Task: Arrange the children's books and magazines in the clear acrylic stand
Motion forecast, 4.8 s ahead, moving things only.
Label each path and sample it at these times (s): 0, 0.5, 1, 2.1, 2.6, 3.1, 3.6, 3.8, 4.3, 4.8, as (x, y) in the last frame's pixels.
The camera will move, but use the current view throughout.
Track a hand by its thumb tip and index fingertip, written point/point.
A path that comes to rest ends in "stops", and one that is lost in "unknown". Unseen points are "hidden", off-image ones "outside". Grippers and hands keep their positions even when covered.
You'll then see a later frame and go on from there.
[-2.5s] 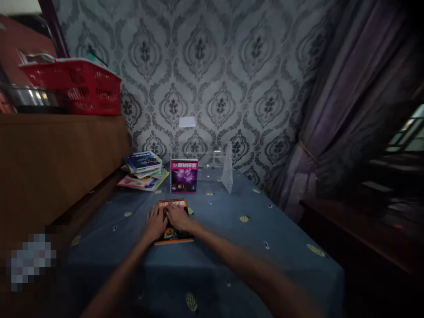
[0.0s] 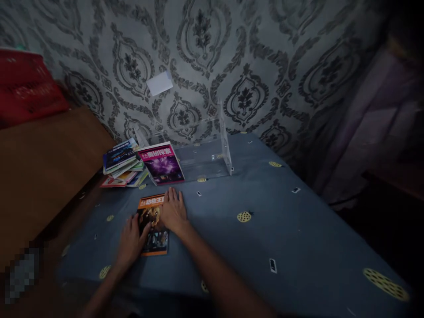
orange lion-cover book: (153, 224) (151, 223) (154, 217) (155, 193) (156, 189) (152, 168) (156, 154) (158, 157) (162, 159) (163, 164)
left hand: (148, 224)/(142, 213) (138, 210)/(137, 208) unknown
right hand: (160, 205)/(166, 192) (159, 205)/(165, 192) (157, 229)/(164, 202) (161, 202)/(163, 204) (160, 194)/(164, 193) (162, 177)/(165, 174) (166, 160)/(169, 157) (168, 162)/(171, 161) (173, 163)/(176, 161) (177, 168)/(179, 170)

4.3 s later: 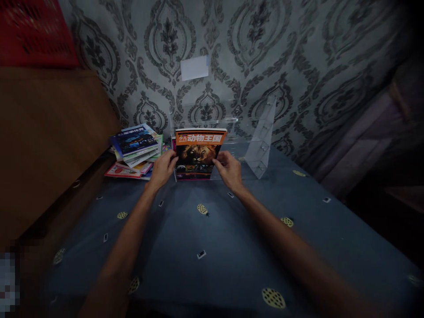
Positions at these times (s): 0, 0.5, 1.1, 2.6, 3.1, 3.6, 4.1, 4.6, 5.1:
orange lion-cover book: (198, 152) (193, 158) (194, 156) (193, 156) (193, 157) (193, 157) (192, 157) (193, 158) (193, 160)
left hand: (177, 158)/(177, 161) (176, 164)/(173, 165) (177, 154)/(175, 147) (178, 159)/(176, 143) (176, 164)/(173, 141) (177, 164)/(173, 142) (175, 163)/(172, 144) (136, 144)/(125, 143) (134, 147)/(120, 145)
right hand: (213, 158)/(214, 157) (210, 165)/(211, 167) (209, 153)/(211, 154) (207, 165)/(209, 163) (208, 168)/(209, 163) (209, 166)/(208, 162) (209, 166)/(208, 162) (209, 167)/(207, 165) (209, 168)/(210, 162)

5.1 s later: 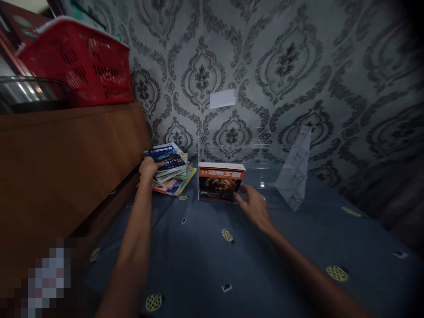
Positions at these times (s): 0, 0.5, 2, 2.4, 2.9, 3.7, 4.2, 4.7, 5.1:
dark blue military and sports book: (166, 159) (162, 159) (173, 187) (179, 194) (192, 204) (199, 234) stops
left hand: (164, 164)/(151, 161) (157, 160)/(151, 160) (168, 205)/(169, 191) (172, 211)/(176, 199) (186, 219)/(188, 205) (184, 215)/(185, 202) (184, 215)/(183, 205) (164, 184)/(166, 190) (165, 182)/(165, 183)
right hand: (234, 192)/(235, 186) (232, 186)/(237, 183) (187, 197)/(187, 199) (191, 206)/(192, 204) (205, 217)/(202, 213) (213, 237)/(210, 223) (192, 222)/(189, 210) (208, 223)/(205, 212) (208, 223)/(205, 211)

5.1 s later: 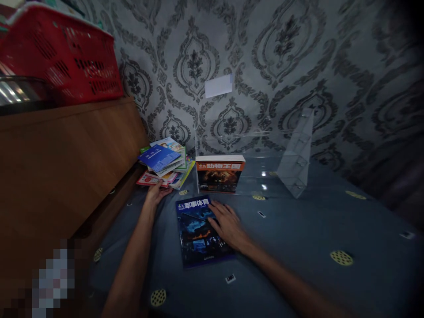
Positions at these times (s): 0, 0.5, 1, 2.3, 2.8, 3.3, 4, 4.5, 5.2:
dark blue military and sports book: (201, 230) (201, 230) (201, 230) (201, 230) (201, 230) (201, 230) (201, 230) (210, 240) (214, 246)
left hand: (164, 179)/(165, 180) (172, 191)/(171, 193) (194, 196)/(191, 190) (202, 192)/(203, 182) (201, 193)/(202, 181) (200, 193)/(202, 181) (194, 196)/(199, 183) (189, 210)/(194, 206) (197, 216)/(204, 211)
right hand: (210, 217)/(206, 205) (238, 219)/(231, 209) (286, 209)/(285, 202) (292, 195)/(291, 192) (294, 194)/(294, 193) (294, 195)/(295, 193) (291, 207)/(295, 199) (213, 225)/(207, 216) (213, 225)/(217, 209)

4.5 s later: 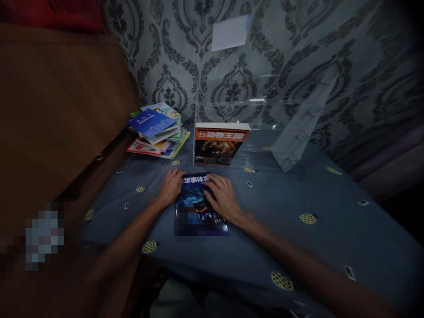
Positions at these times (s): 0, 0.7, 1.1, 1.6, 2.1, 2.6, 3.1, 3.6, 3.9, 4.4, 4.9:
left hand: (181, 178)/(186, 174) (189, 183)/(196, 179) (193, 187)/(197, 179) (195, 163)/(193, 160) (195, 161)/(193, 159) (193, 162)/(193, 159) (194, 180)/(197, 178) (210, 201)/(216, 195) (214, 242)/(229, 240) (200, 229)/(201, 232) (189, 203)/(187, 190)
right hand: (204, 191)/(198, 183) (203, 191)/(209, 177) (203, 191)/(209, 178) (283, 169)/(295, 164) (281, 170)/(284, 165) (282, 170)/(286, 164) (204, 196)/(199, 182) (219, 183)/(212, 172) (215, 184)/(211, 173) (196, 227)/(194, 204) (222, 227)/(217, 205)

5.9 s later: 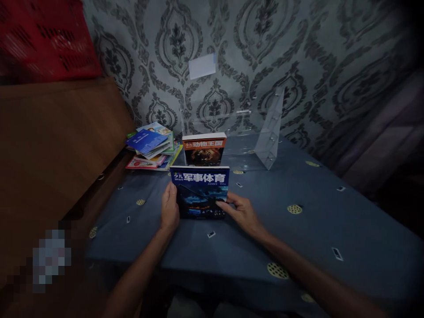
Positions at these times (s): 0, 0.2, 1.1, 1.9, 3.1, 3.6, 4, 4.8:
dark blue military and sports book: (201, 193) (201, 194) (210, 151) (208, 147) (206, 148) (205, 152) (205, 151) (206, 154)
left hand: (174, 182)/(181, 179) (176, 189)/(182, 185) (190, 165)/(184, 173) (192, 154)/(189, 159) (192, 146)/(187, 142) (187, 142)/(188, 133) (189, 142)/(186, 130) (176, 139)/(178, 134)
right hand: (216, 200)/(211, 199) (216, 204)/(214, 207) (225, 164)/(221, 165) (222, 154)/(223, 158) (223, 153)/(221, 147) (222, 155)/(221, 150) (220, 148)/(219, 147) (220, 156)/(219, 157)

